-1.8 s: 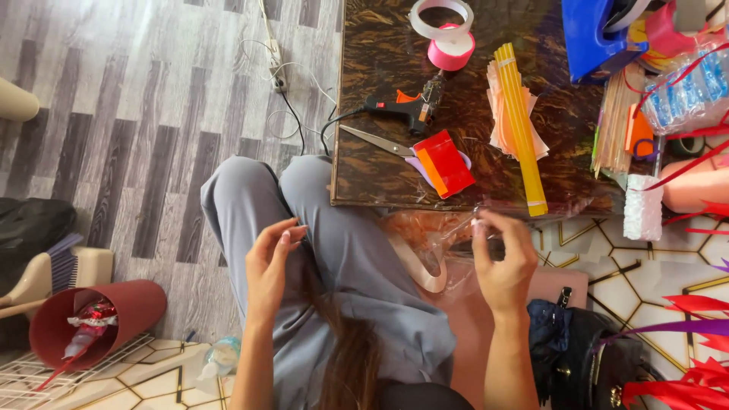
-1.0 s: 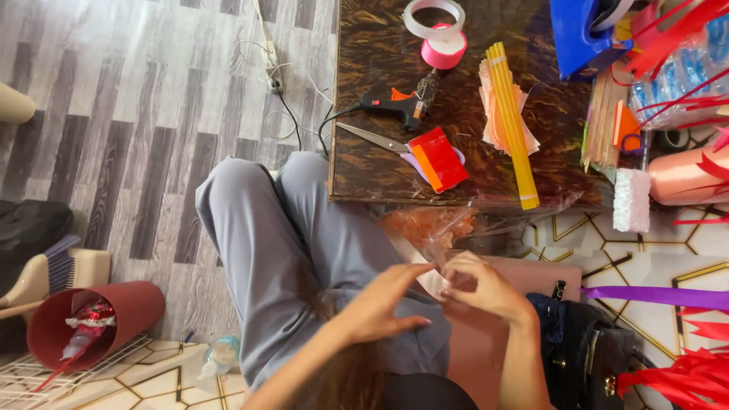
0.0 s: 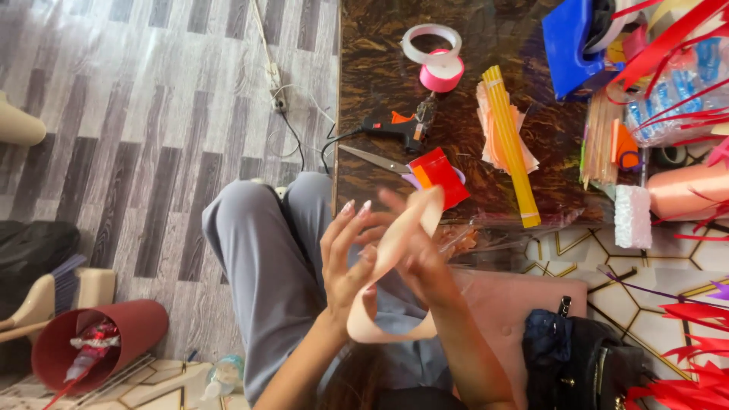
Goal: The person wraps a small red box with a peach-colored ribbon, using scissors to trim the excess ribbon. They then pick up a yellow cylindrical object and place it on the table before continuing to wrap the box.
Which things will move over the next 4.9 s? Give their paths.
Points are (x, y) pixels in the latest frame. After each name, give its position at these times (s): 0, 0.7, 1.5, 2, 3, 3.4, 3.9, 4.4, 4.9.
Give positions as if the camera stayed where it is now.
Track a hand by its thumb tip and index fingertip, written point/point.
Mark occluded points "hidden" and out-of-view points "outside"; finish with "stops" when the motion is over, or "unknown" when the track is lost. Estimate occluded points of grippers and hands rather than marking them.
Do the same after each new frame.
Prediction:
peach satin ribbon: (390, 248) (411, 259) (378, 205) (408, 194) (434, 279) (432, 279) (436, 285) (433, 282) (420, 274)
small flat red and orange box: (440, 178) (440, 178) (445, 177) (472, 187) (433, 227) (433, 228) (435, 235) (428, 231) (423, 226)
left hand: (370, 286)/(380, 248) (421, 253)/(409, 204) (348, 177)/(403, 184) (406, 197)/(406, 190) (420, 239)/(425, 215) (418, 237)/(425, 218) (421, 242)/(429, 223) (415, 237)/(424, 217) (411, 235)/(419, 213)
right hand: (413, 252)/(388, 193) (417, 217)/(424, 204) (430, 183)/(461, 161) (476, 182)/(475, 172) (444, 214)/(430, 201) (445, 221)/(430, 212) (443, 228)/(435, 216) (429, 224)/(425, 208) (421, 222)/(422, 205)

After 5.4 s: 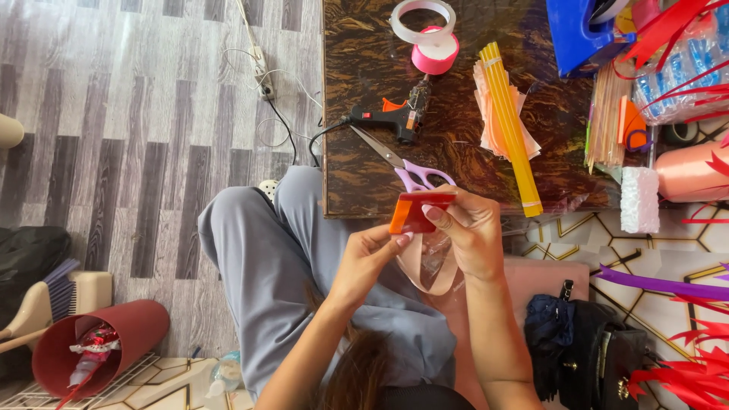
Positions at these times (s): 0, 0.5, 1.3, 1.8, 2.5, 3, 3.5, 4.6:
peach satin ribbon: (412, 262) (416, 233) (424, 219) (425, 216) (427, 220) (426, 225) stops
small flat red and orange box: (420, 213) (423, 214) (430, 199) (435, 203) (431, 206) (429, 210) stops
left hand: (407, 237)/(415, 229) (396, 254)/(408, 250) (412, 233)/(416, 235) (414, 232)/(416, 233) (417, 241)/(418, 243) (423, 243)/(426, 246) (424, 248)/(425, 249) (426, 233)/(428, 224)
right hand: (422, 210)/(421, 203) (436, 231)/(414, 232) (436, 235)/(439, 196) (427, 228)/(433, 214) (450, 184)/(433, 172) (437, 186)/(424, 179) (445, 187)/(432, 188) (438, 199)/(421, 202)

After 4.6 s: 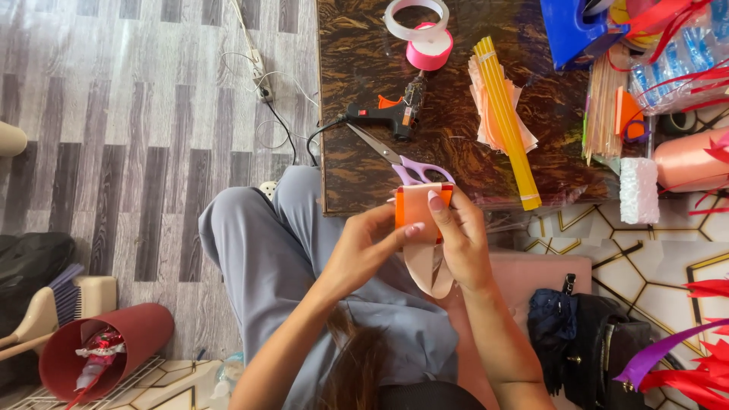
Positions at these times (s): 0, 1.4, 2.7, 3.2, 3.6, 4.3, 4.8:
peach satin ribbon: (419, 228) (412, 229) (404, 239) (402, 244) (418, 223) (422, 206) (418, 235)
small flat red and orange box: (423, 214) (406, 217) (405, 229) (405, 232) (422, 213) (424, 201) (418, 234)
left hand: (420, 232)/(423, 223) (401, 215)/(407, 231) (391, 227)/(387, 252) (395, 226)/(384, 254) (409, 237)/(404, 251) (407, 228)/(406, 240) (398, 227)/(409, 231)
right hand: (431, 196)/(415, 201) (424, 209)/(419, 206) (416, 225)/(412, 214) (408, 229)/(405, 221) (425, 207)/(424, 202) (417, 220)/(421, 205) (424, 241)/(415, 225)

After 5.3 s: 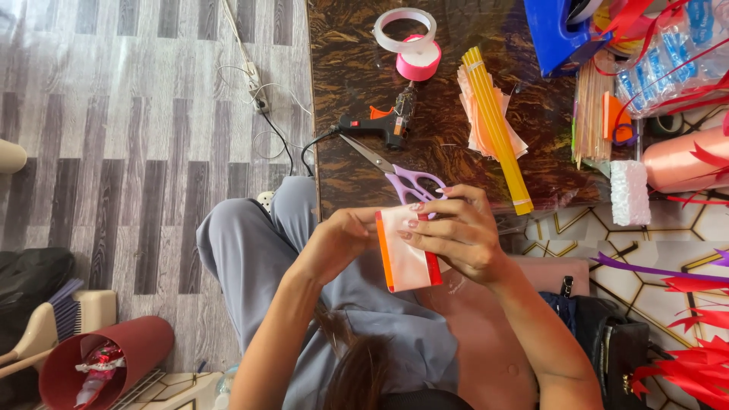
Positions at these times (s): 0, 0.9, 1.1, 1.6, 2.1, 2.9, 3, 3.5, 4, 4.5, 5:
peach satin ribbon: (404, 251) (405, 227) (405, 224) (397, 194) (399, 203) (403, 213) (405, 210) (406, 208) (395, 234) (402, 233) (400, 216)
small flat red and orange box: (408, 247) (397, 212) (396, 208) (396, 178) (396, 173) (410, 186) (415, 184) (416, 179) (397, 227) (407, 224) (401, 209)
left hand: (373, 223)/(402, 214) (385, 208)/(403, 192) (385, 206)/(400, 188) (401, 211)/(397, 183) (405, 222)/(423, 232) (404, 240)/(417, 255) (406, 239)/(418, 254) (409, 234)/(418, 254) (388, 252)/(399, 258) (388, 253)/(398, 266) (388, 239)/(397, 255)
right hand: (416, 237)/(404, 235) (404, 224)/(405, 205) (404, 220)/(407, 206) (409, 188)/(411, 188) (401, 180)/(409, 182) (418, 190)/(420, 187) (423, 192)/(424, 186) (421, 186)/(423, 182) (420, 227)/(414, 222) (428, 227)/(418, 221) (445, 200)/(435, 172)

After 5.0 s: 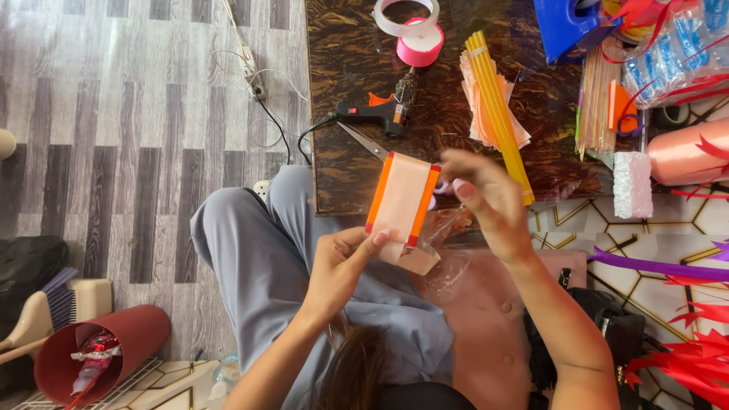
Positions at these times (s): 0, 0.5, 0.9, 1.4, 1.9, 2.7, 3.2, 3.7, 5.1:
peach satin ribbon: (402, 207) (404, 237) (400, 226) (398, 215) (405, 213) (396, 218) (390, 207) (394, 221) (394, 219)
small flat red and orange box: (403, 199) (416, 213) (403, 217) (402, 206) (407, 205) (399, 209) (392, 199) (400, 203) (396, 204)
left hand: (389, 231)/(399, 247) (397, 245)/(408, 244) (392, 256)/(403, 253) (391, 246)/(401, 243) (394, 240)/(401, 232) (392, 253)/(404, 243) (385, 241)/(395, 236) (390, 243)/(399, 238) (389, 247)/(396, 247)
right hand: (448, 190)/(439, 162) (423, 216)/(418, 209) (426, 244)/(406, 217) (418, 219)/(402, 208) (420, 218)/(418, 198) (419, 243)/(404, 205) (420, 190)/(423, 156) (405, 219)/(409, 204) (422, 215)/(412, 189)

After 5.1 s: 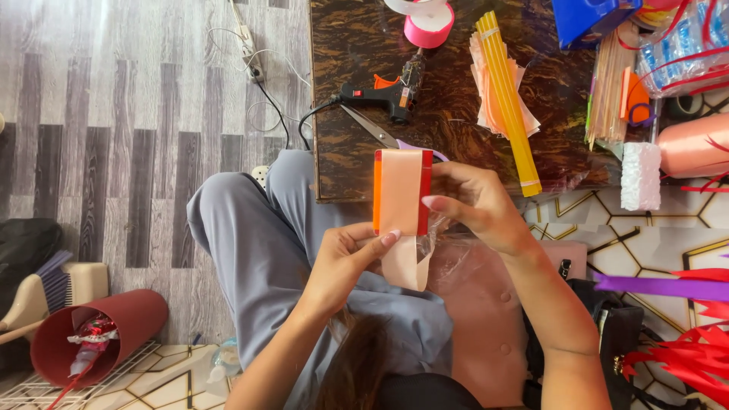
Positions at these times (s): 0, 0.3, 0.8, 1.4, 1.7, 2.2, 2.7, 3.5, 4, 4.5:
peach satin ribbon: (400, 207) (398, 205) (403, 217) (401, 206) (394, 200) (400, 229) (400, 220) (402, 218) (411, 240) (409, 226)
small flat red and orange box: (402, 192) (402, 190) (406, 202) (405, 196) (396, 189) (414, 195) (404, 209) (405, 207) (420, 209) (412, 216)
left hand: (395, 236)/(401, 236) (392, 227)/(399, 226) (394, 237)/(405, 233) (390, 239)/(400, 242) (387, 231)/(393, 235) (401, 242)/(411, 240) (389, 252)/(399, 248) (398, 246)/(404, 244) (404, 257)/(414, 248) (402, 267)/(416, 259)
right hand: (430, 204)/(419, 177) (414, 200)/(415, 184) (424, 208)/(416, 199) (425, 214)/(410, 206) (437, 174)/(429, 151) (419, 201)/(415, 191) (424, 222)/(409, 205) (423, 213)/(415, 188) (426, 214)/(418, 199) (425, 218)/(412, 219)

